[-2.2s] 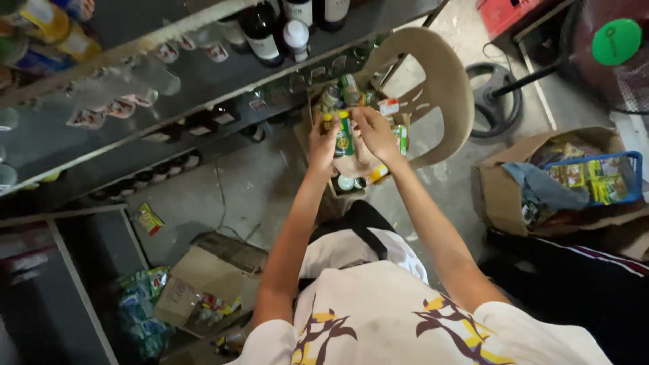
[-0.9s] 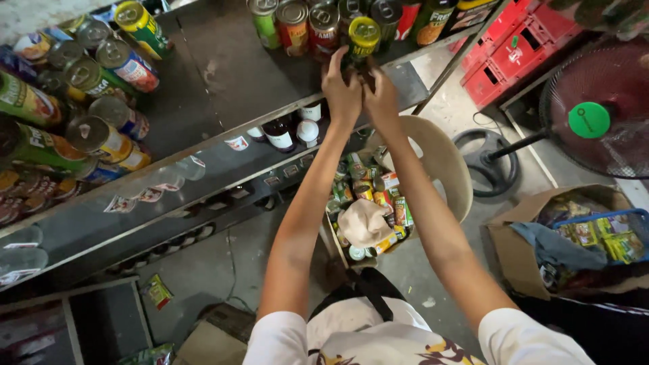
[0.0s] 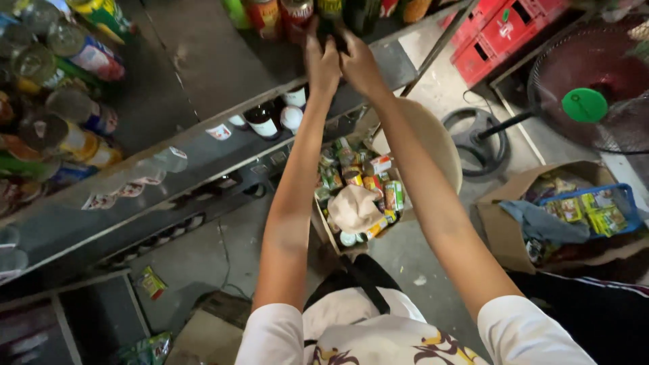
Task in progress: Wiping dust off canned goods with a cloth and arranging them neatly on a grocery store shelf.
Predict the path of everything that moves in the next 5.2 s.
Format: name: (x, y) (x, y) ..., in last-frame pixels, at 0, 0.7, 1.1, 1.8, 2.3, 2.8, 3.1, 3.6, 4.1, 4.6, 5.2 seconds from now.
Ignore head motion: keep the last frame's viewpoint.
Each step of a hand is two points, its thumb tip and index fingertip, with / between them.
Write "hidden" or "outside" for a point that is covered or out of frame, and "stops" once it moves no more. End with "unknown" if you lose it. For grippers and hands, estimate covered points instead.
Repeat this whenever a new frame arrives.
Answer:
beige cloth: (355, 208) (334, 213) (342, 201) (333, 194) (346, 195) (340, 224) (314, 274) (307, 264) (310, 264) (318, 250) (291, 258)
yellow and red 555 can: hidden hidden hidden (340, 230) (332, 215) (316, 220) (316, 215) (310, 240) (305, 238) (280, 228) (276, 218)
left hand: (329, 35)/(320, 17) (321, 203)/(321, 200) (323, 210)/(319, 207) (324, 203)/(333, 203) (321, 188)/(338, 193) (329, 226)/(312, 206) (333, 241)/(320, 220) (318, 231)/(307, 216) (310, 233)/(303, 216) (299, 231)/(283, 217) (250, 208)/(275, 202)
right hand: (337, 48)/(336, 27) (329, 218)/(331, 200) (345, 214)/(347, 199) (331, 208)/(344, 181) (350, 198)/(350, 199) (364, 223)/(355, 197) (330, 257)/(314, 233) (320, 248)/(308, 227) (334, 248)/(311, 227) (345, 244)/(331, 226) (308, 252)/(289, 236)

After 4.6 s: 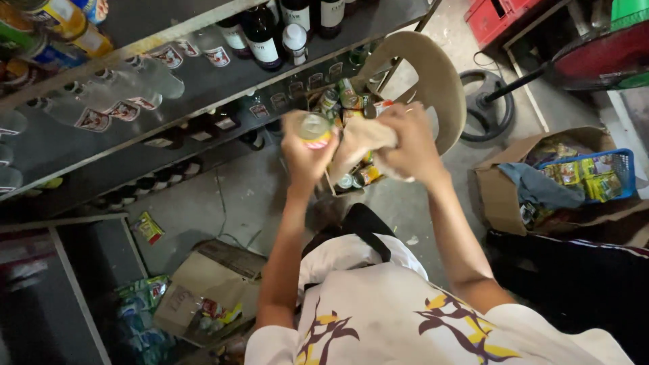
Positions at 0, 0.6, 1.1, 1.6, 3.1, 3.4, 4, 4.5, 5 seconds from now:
beige cloth: (362, 142) (339, 140) (347, 128) (375, 123) (326, 126) (345, 110) (345, 105) (349, 104) (354, 108)
yellow and red 555 can: (315, 133) (305, 136) (312, 133) (313, 129) hidden (325, 138) (326, 134) (340, 152) (338, 147)
left hand: (334, 139)/(320, 120) (280, 121)/(305, 120) (282, 120)/(301, 119) (282, 112)/(306, 110) (311, 127)/(322, 116) (304, 122)/(327, 118) (306, 124)/(323, 121) (322, 128)/(341, 130) (324, 132)/(343, 143)
right hand: (382, 153)/(369, 132) (343, 158)/(328, 134) (353, 155)/(338, 132) (371, 137)/(377, 102) (326, 157)/(327, 118) (348, 129)/(346, 109) (352, 141)/(350, 124) (360, 112)/(358, 104) (353, 133)/(363, 109)

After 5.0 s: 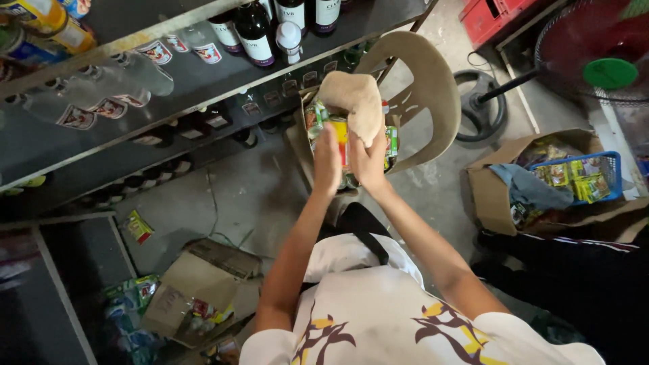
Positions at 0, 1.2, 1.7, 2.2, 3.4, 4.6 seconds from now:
beige cloth: (355, 101) (354, 99) (377, 150) (377, 150) (377, 150) (363, 148)
yellow and red 555 can: (338, 142) (337, 138) (349, 69) outside outside hidden
left hand: (324, 126)/(343, 138) (321, 125)/(333, 123) (360, 80)/(346, 62) outside outside (347, 138)/(344, 135)
right hand: (354, 127)/(365, 103) (352, 121)/(369, 104) (368, 89)/(368, 65) outside outside (370, 134)/(384, 122)

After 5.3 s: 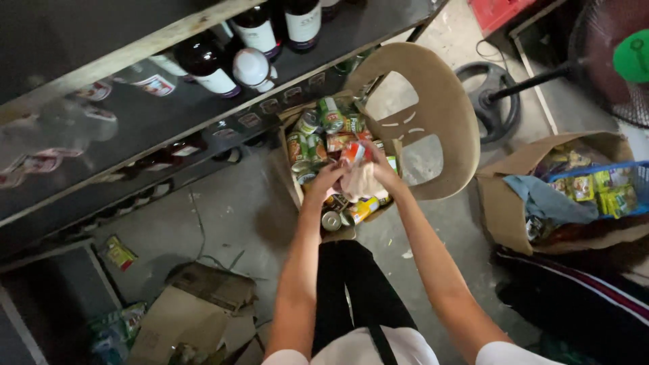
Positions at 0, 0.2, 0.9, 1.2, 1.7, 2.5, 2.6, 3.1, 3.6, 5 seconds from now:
beige cloth: (362, 180) (358, 202) (306, 220) (312, 236) (324, 238) (302, 225) (303, 220) (299, 225) (307, 232) (293, 219)
orange-red and white can: (352, 156) (336, 175) (295, 240) (299, 259) (298, 248) (286, 181) (281, 179) (284, 176) (288, 174) (278, 214)
left hand: (348, 163)/(349, 166) (334, 178)/(340, 174) (323, 231)/(300, 204) (329, 247)/(305, 216) (323, 235)/(300, 215) (271, 160)/(294, 153) (268, 157)/(297, 150) (277, 185)/(313, 174) (288, 179)/(305, 161) (247, 190)/(274, 174)
right hand: (362, 163)/(362, 140) (364, 190)/(356, 164) (324, 227)/(321, 207) (318, 243)/(329, 237) (331, 236)/(349, 223) (304, 232)/(313, 222) (304, 231)/(317, 229) (314, 240)/(321, 237) (309, 239)/(303, 204) (319, 254)/(308, 222)

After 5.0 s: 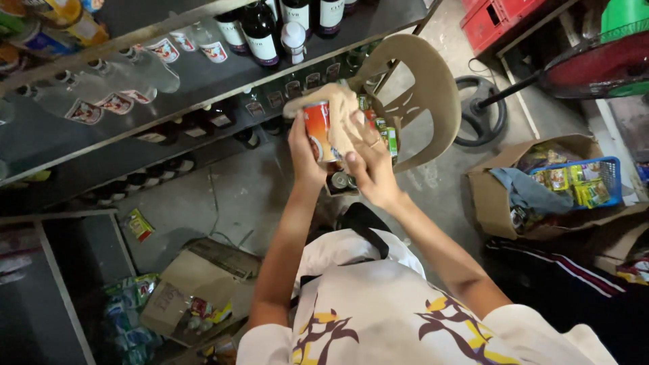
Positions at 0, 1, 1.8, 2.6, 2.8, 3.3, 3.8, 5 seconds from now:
beige cloth: (340, 112) (345, 112) (348, 113) (391, 150) (391, 150) (391, 150) (391, 150) (358, 154)
orange-red and white can: (319, 131) (325, 133) (337, 141) (368, 47) outside outside outside hidden
left hand: (296, 112)/(317, 105) (307, 110)/(332, 107) (321, 127)/(333, 123) (382, 54)/(359, 31) outside outside outside (351, 166)/(348, 161)
right hand: (353, 150)/(346, 128) (355, 140)/(349, 110) (356, 126)/(349, 104) (379, 89)/(384, 51) (385, 37)/outside outside outside (365, 178)/(363, 160)

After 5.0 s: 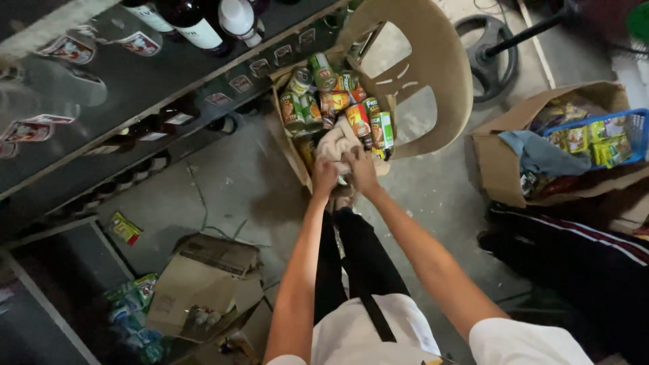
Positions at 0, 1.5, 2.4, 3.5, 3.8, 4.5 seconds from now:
beige cloth: (338, 147) (346, 192) (290, 233) (313, 252) (330, 248) (296, 186)
green-labeled can: hidden hidden (291, 186) (305, 198) (309, 192) (271, 146)
left hand: (332, 160)/(328, 153) (334, 181)/(337, 156) (309, 189)/(290, 172) (307, 198)/(294, 170) (321, 193)/(305, 174) (252, 123)/(285, 115)
right hand: (348, 175)/(344, 155) (348, 198)/(333, 148) (307, 200)/(288, 181) (319, 209)/(334, 200) (328, 210)/(337, 202) (320, 205)/(305, 198)

